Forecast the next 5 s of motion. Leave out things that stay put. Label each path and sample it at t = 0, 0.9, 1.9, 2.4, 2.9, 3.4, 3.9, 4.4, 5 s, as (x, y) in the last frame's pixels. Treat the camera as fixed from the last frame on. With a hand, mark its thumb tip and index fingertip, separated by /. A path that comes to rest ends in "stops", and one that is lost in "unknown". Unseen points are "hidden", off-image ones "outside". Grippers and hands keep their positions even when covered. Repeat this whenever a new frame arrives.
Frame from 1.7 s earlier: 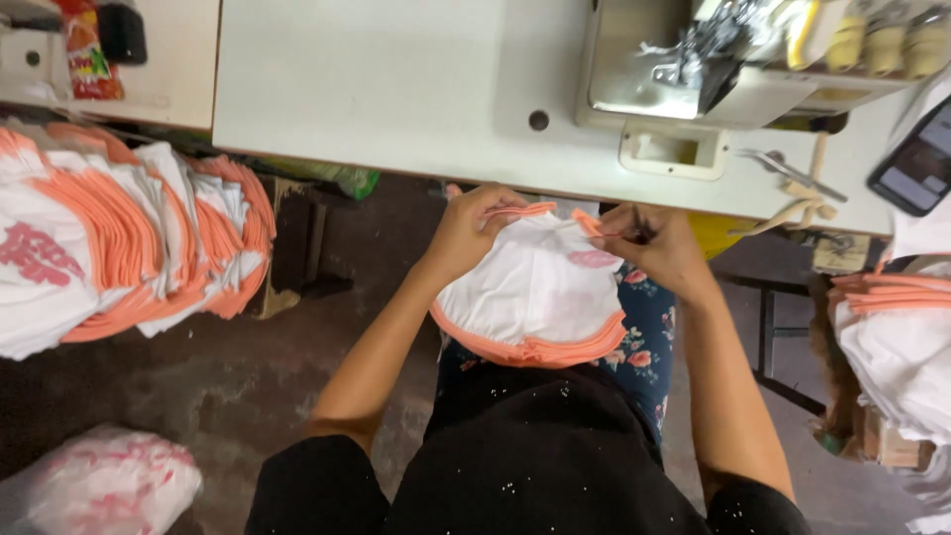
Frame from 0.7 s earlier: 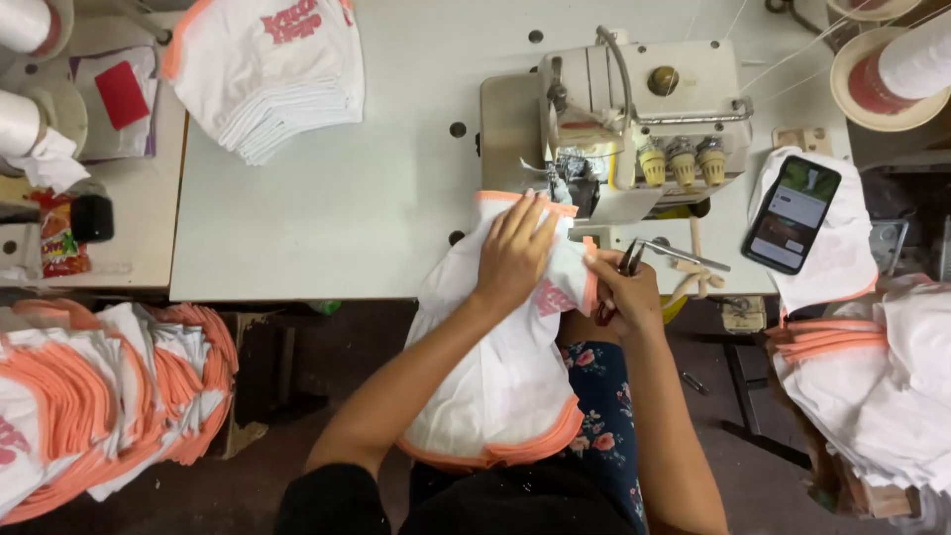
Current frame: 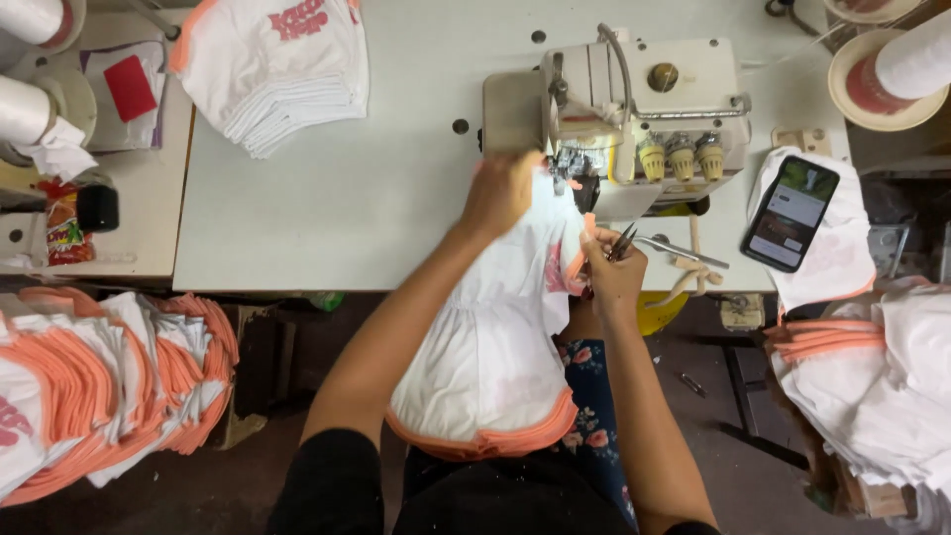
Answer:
white shorts with orange trim: (520, 245) (543, 230) (507, 137) (480, 152) (491, 233) (525, 216) (499, 240) (488, 283) (181, 362)
scissors with red handles: (615, 250) (620, 240) (593, 234) (601, 260) (574, 248) (590, 259) (542, 278) (549, 210) (498, 233)
left hand: (534, 168)/(544, 157) (536, 208)/(503, 178) (477, 205)/(504, 183) (471, 135)/(465, 117) (529, 205)/(543, 187) (541, 198)/(543, 169) (498, 210)/(503, 167) (502, 225)/(495, 225) (234, 251)/(233, 262)
right hand: (585, 235)/(587, 237) (593, 221)/(592, 224) (562, 209)/(572, 235) (583, 231)/(570, 246) (533, 240)/(544, 241) (573, 244)/(580, 238) (531, 283)/(531, 276) (539, 216)/(534, 209) (460, 217)/(453, 212)

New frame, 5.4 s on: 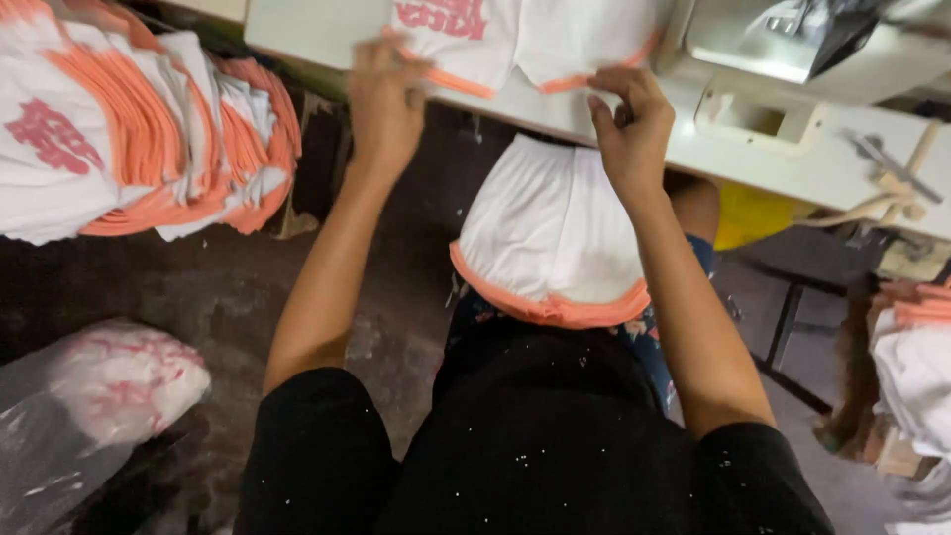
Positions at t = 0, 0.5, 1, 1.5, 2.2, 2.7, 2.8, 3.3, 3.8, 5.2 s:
white shorts with orange trim: (520, 33) outside stops
white shorts with orange trim: (553, 235) (559, 235) (553, 238) (556, 236) (556, 241) (583, 218) (603, 201) (647, 133) (666, 112) (665, 87)
scissors with red handles: (624, 113) (603, 299) (616, 251) (579, 293) (611, 210) (762, 194) (796, 196) (824, 164) (827, 160) (839, 127)
left hand: (414, 89)/(436, 67) (521, 298)/(520, 297) (534, 211)/(542, 208) (507, 315)/(509, 295) (550, 203)/(544, 194) (615, 161)/(610, 147) (657, 142)/(655, 126) (758, 52)/(764, 49) (779, 49)/(809, 1) (609, 102)/(607, 39)
right hand: (597, 99)/(590, 84) (575, 307)/(572, 300) (589, 274)/(581, 261) (564, 301)/(563, 293) (585, 217)/(590, 206) (698, 180)/(704, 178) (731, 180)/(737, 173) (777, 138)/(786, 131) (798, 124)/(803, 125) (824, 87)/(808, 92)

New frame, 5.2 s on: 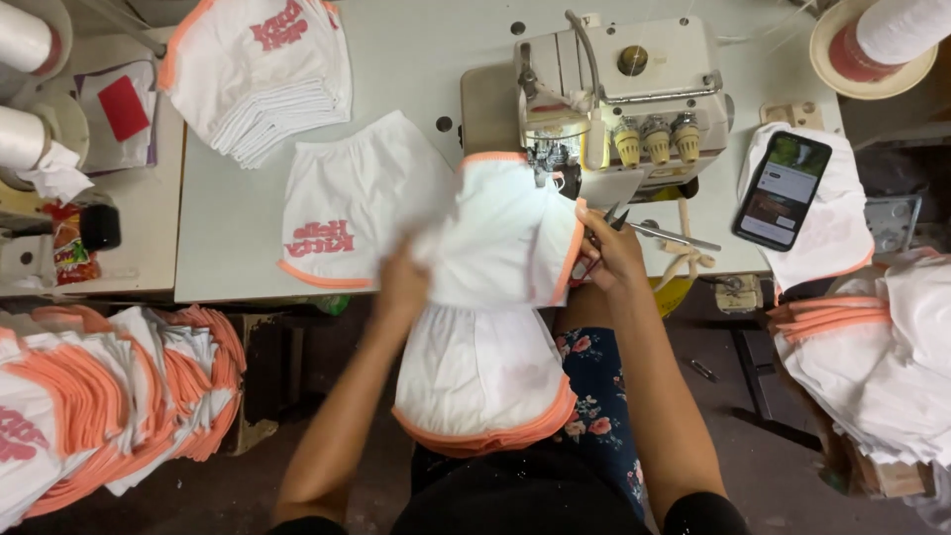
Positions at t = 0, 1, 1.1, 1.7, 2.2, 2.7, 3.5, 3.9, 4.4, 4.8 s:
white shorts with orange trim: (505, 233) (471, 139) (467, 142) (488, 219) (503, 228) (480, 204) (474, 257) (378, 354) (350, 199) (375, 228)
scissors with red handles: (606, 230) (584, 246) (588, 255) (572, 221) (593, 239) (514, 202) (545, 216) (495, 236) (441, 265) (512, 354)
left hand: (434, 268)/(418, 230) (469, 212)/(489, 180) (472, 179)/(459, 154) (479, 226)/(485, 232) (534, 202)/(529, 164) (503, 152)/(506, 109) (481, 234)/(472, 235) (303, 306)/(309, 279) (271, 283)/(304, 258) (380, 243)/(359, 213)
right hand: (578, 211)/(576, 215) (552, 240)/(561, 233) (564, 256)/(567, 241) (531, 225)/(542, 228) (571, 228)/(576, 229) (509, 201)/(503, 198) (525, 221)/(524, 205) (468, 255)/(461, 246) (426, 258)/(411, 251) (491, 359)/(489, 360)

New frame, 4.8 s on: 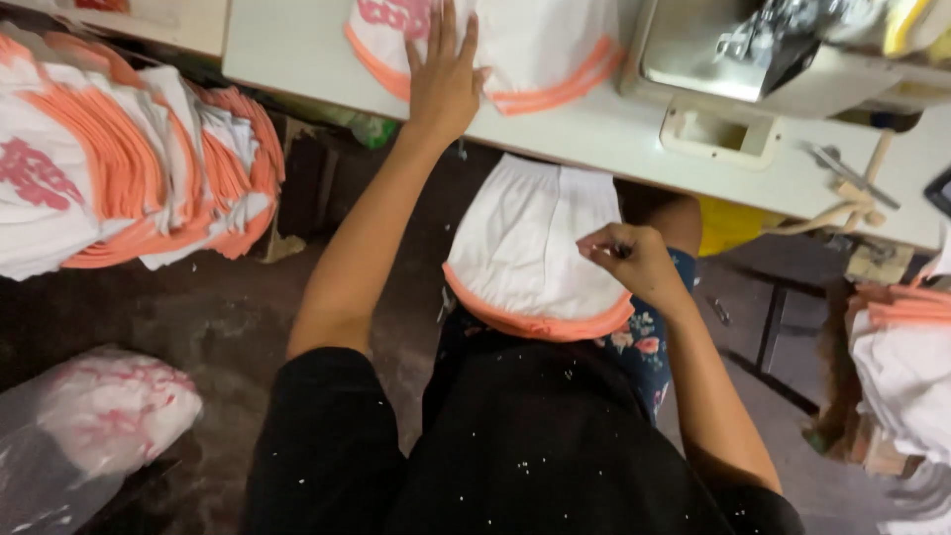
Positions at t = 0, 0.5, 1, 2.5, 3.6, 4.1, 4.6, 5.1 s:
white shorts with orange trim: (487, 45) outside stops
white shorts with orange trim: (535, 250) (542, 244) (542, 252) (597, 211) (665, 108) (655, 102) (667, 107) outside
scissors with red handles: (612, 250) (598, 312) (602, 264) (782, 200) (801, 147) (810, 139) (811, 136) (762, 146)
left hand: (487, 67)/(473, 15) (503, 309)/(504, 308) (521, 250)/(527, 253) (632, 139)/(629, 126) (720, 46)/outside outside (724, 72)/(703, 17) (714, 112)/(765, 82)
right hand: (586, 249)/(581, 248) (575, 320)/(568, 308) (588, 276)/(582, 271) (703, 187)/(723, 179) (761, 119)/(765, 122) (767, 110)/(773, 109) (789, 98)/(777, 111) (736, 109)/(726, 113)

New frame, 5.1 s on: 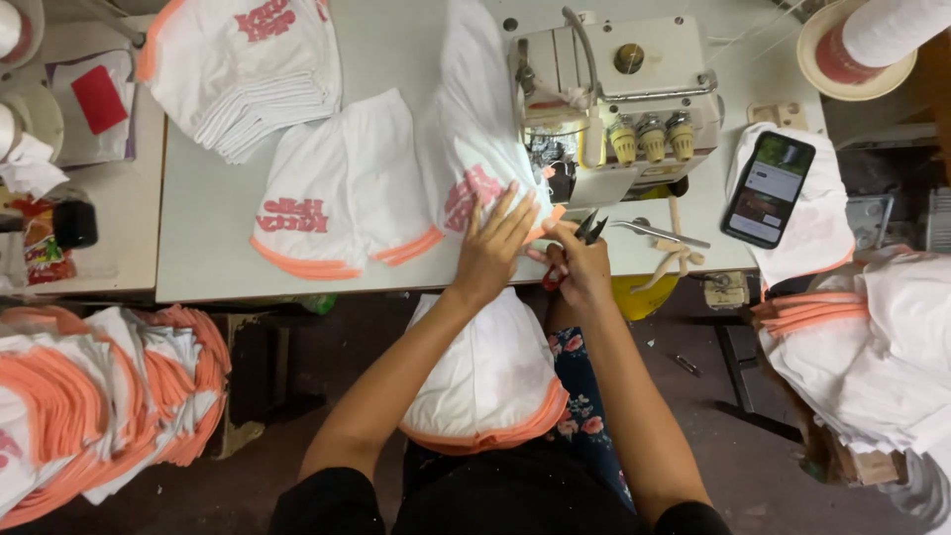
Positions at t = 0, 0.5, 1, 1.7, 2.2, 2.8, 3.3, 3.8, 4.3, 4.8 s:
white shorts with orange trim: (483, 141) (476, 133) (464, 132) (500, 221) (485, 196) (493, 246) (464, 316) (289, 162) (346, 191) (346, 191)
scissors with red handles: (580, 241) (567, 228) (584, 246) (581, 235) (503, 192) (541, 212) (556, 292) (405, 235) (461, 308) (513, 415)
left hand: (521, 232)/(540, 207) (454, 206)/(485, 178) (435, 125)/(436, 116) (525, 200)/(523, 168) (504, 148)/(517, 111) (473, 199)/(465, 188) (446, 274)/(448, 274) (164, 233)/(171, 220) (334, 332)/(343, 316) (442, 436)/(440, 436)
right hand: (547, 223)/(546, 225) (538, 204)/(542, 222) (561, 217)/(549, 241) (553, 222)/(557, 226) (498, 191)/(495, 191) (533, 225)/(528, 201) (520, 304)/(520, 301) (366, 204)/(356, 209) (454, 314)/(440, 301) (498, 436)/(489, 423)

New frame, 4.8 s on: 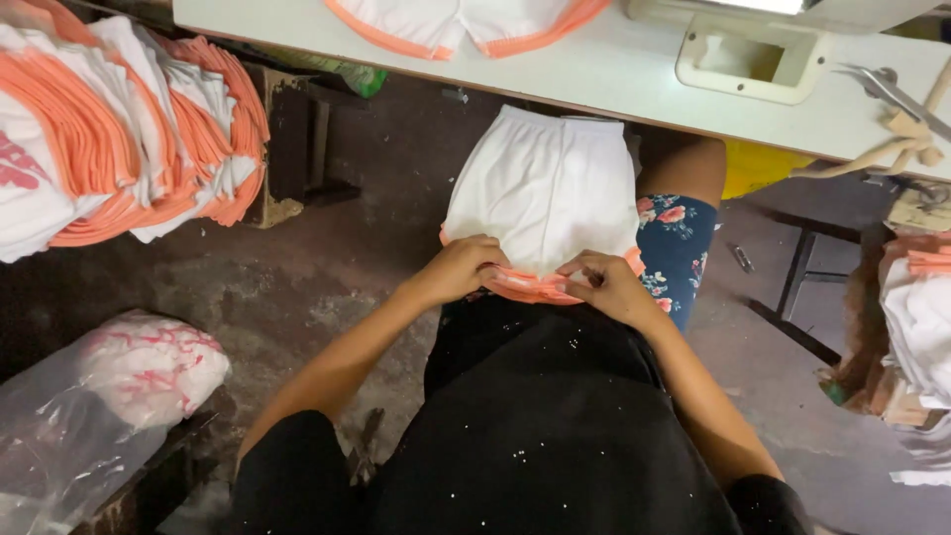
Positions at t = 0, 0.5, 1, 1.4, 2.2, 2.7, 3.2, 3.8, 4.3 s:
white shorts with orange trim: (544, 205) (552, 210) (555, 205) (588, 170) (655, 48) (656, 43) (655, 40) (671, 39) outside
scissors with red handles: (590, 275) (624, 156) (638, 152) (793, 131) (866, 80) (840, 78) (839, 62) (846, 55) (802, 77)
left hand: (505, 275)/(502, 274) (524, 154)/(530, 157) (541, 155)/(539, 152) (591, 101)/(583, 94) (796, 10)/outside outside outside (652, 64)/outside (714, 27)/(769, 10)
right hand: (566, 291)/(560, 275) (597, 170)/(593, 160) (601, 184)/(601, 169) (710, 138)/(728, 127) (815, 50)/(811, 51) (803, 40)/(809, 41) (793, 21)/(787, 37) (829, 7)/(814, 27) (779, 29)/(772, 39)

